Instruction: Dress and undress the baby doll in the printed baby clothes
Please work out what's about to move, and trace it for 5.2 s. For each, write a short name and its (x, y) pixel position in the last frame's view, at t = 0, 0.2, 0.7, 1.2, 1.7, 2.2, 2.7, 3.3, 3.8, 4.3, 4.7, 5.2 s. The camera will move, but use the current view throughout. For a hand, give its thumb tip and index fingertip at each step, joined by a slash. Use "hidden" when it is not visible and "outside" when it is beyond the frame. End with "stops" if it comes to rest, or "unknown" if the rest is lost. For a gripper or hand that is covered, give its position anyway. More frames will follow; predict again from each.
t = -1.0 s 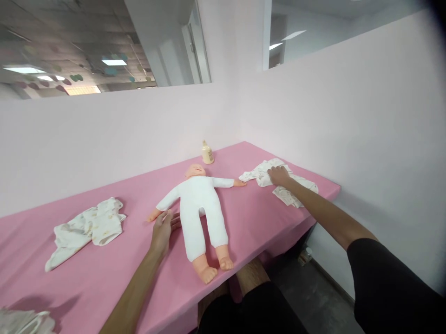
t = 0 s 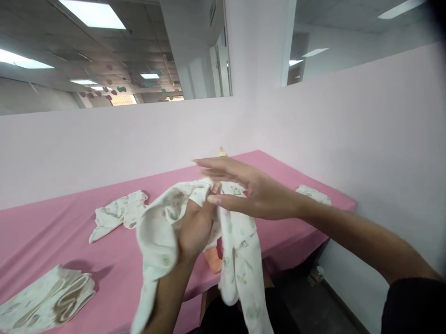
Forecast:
white printed baby shirt: (199, 218) (215, 220) (191, 239) (215, 217) (246, 224) (246, 222) (199, 264) (189, 262) (220, 320) (193, 333) outside outside
left hand: (221, 189)/(224, 188) (186, 179)/(205, 180) (181, 181)/(214, 176) (175, 207)/(180, 205) (205, 199)/(198, 190) (270, 259)/(253, 253) (228, 257)/(214, 254) (171, 308)/(183, 250) (185, 308)/(153, 272) (165, 316)/(166, 312) outside unknown
right hand: (214, 203)/(193, 169) (236, 208)/(228, 177) (214, 227)/(208, 223) (240, 186)/(236, 187) (251, 163)/(247, 168) (232, 167)/(223, 162) (245, 220)/(226, 204) (223, 251)/(223, 230) (221, 283)/(227, 295) (225, 279)/(229, 293) (245, 295)/(257, 302) outside

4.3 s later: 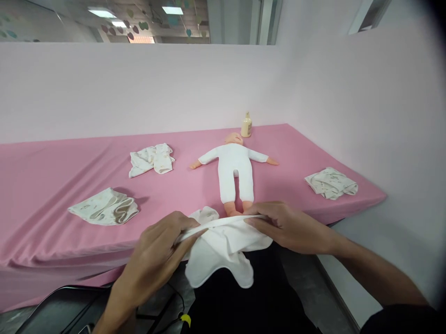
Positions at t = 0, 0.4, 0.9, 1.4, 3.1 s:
white printed baby shirt: (223, 246) (221, 265) (236, 306) (254, 284) (185, 226)
left hand: (198, 232)/(198, 231) (171, 267)/(173, 245) unknown
right hand: (249, 219)/(250, 230) (266, 234)/(273, 242) (278, 269)/(258, 264) (280, 258)/(262, 251) (212, 159)/(223, 163)

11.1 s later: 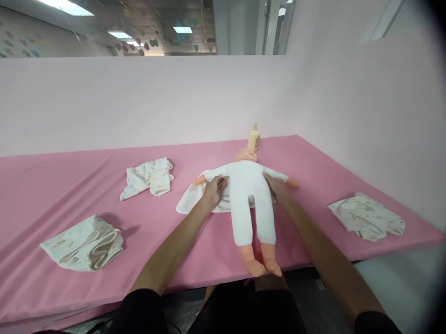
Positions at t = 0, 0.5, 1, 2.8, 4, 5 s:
white printed baby shirt: (223, 198) (223, 198) (214, 199) (223, 190) (254, 189) (258, 193)
baby doll with white body: (249, 187) (249, 190) (251, 184) (251, 187) (245, 180) (239, 187)
left hand: (222, 176)/(221, 176) (189, 177)/(188, 176) (194, 183)/(188, 186) (187, 190)/(188, 182) (267, 176)/(271, 170) (262, 170)/(263, 164)
right hand: (262, 172)/(262, 181) (219, 172)/(217, 165) (207, 182)/(204, 177) (230, 163)/(225, 159) (286, 189)/(286, 190) (264, 177)/(262, 170)

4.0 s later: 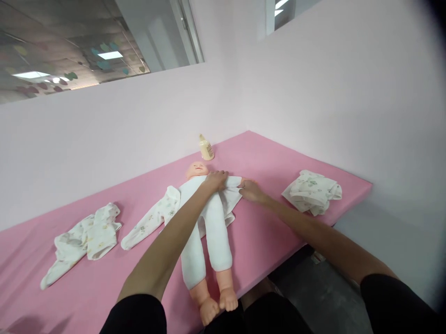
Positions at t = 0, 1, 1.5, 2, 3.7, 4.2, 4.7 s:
white printed baby shirt: (220, 202) (225, 204) (227, 198) (228, 193) (228, 197) (230, 202) (236, 193)
baby doll with white body: (203, 199) (195, 211) (194, 210) (195, 211) (200, 211) stops
left hand: (223, 186)/(226, 179) (214, 183)/(213, 177) (216, 183)/(214, 177) (218, 183)/(214, 178) (228, 184)/(221, 177) (241, 180)/(234, 173) (238, 181)/(233, 178)
right hand: (244, 193)/(243, 195) (221, 188)/(218, 182) unknown

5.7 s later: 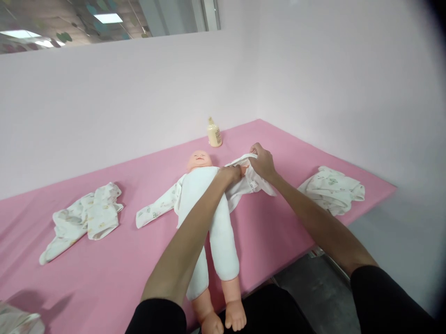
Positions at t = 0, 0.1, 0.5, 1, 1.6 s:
white printed baby shirt: (244, 183) (243, 182) (243, 181) (241, 181) (233, 183)
left hand: (243, 175)/(237, 170) (242, 172)/(238, 170) (233, 179)/(236, 177) (234, 176)/(232, 170) unknown
right hand: (253, 159)/(251, 154) (251, 160)/(248, 156) (249, 163)/(249, 160) (242, 166)/(242, 165) (225, 182)/(235, 185)

